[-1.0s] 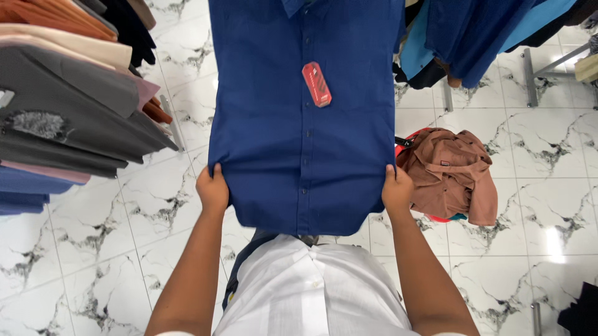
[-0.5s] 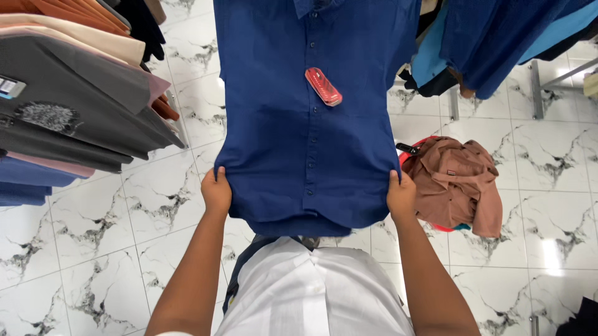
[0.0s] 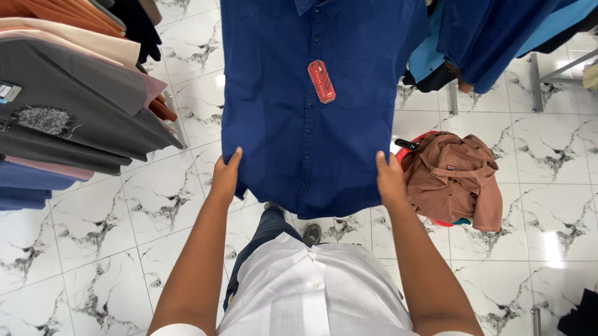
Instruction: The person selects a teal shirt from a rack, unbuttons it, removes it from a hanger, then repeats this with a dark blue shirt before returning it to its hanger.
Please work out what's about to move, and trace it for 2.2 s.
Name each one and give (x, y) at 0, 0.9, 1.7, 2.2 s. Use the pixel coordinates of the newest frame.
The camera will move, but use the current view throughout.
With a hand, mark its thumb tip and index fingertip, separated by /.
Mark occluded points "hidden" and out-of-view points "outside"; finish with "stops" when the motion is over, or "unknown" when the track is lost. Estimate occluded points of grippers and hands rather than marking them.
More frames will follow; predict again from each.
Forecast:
dark blue button-up shirt with red tag: (310, 105) (317, 84) (317, 67) (309, 65)
left hand: (238, 152)/(237, 152) (221, 129)/(226, 137) (255, 113)/(257, 110) (227, 94)/(231, 103)
right hand: (380, 154)/(375, 158) (401, 135)/(392, 148) (371, 113)/(364, 122) (391, 112)/(384, 120)

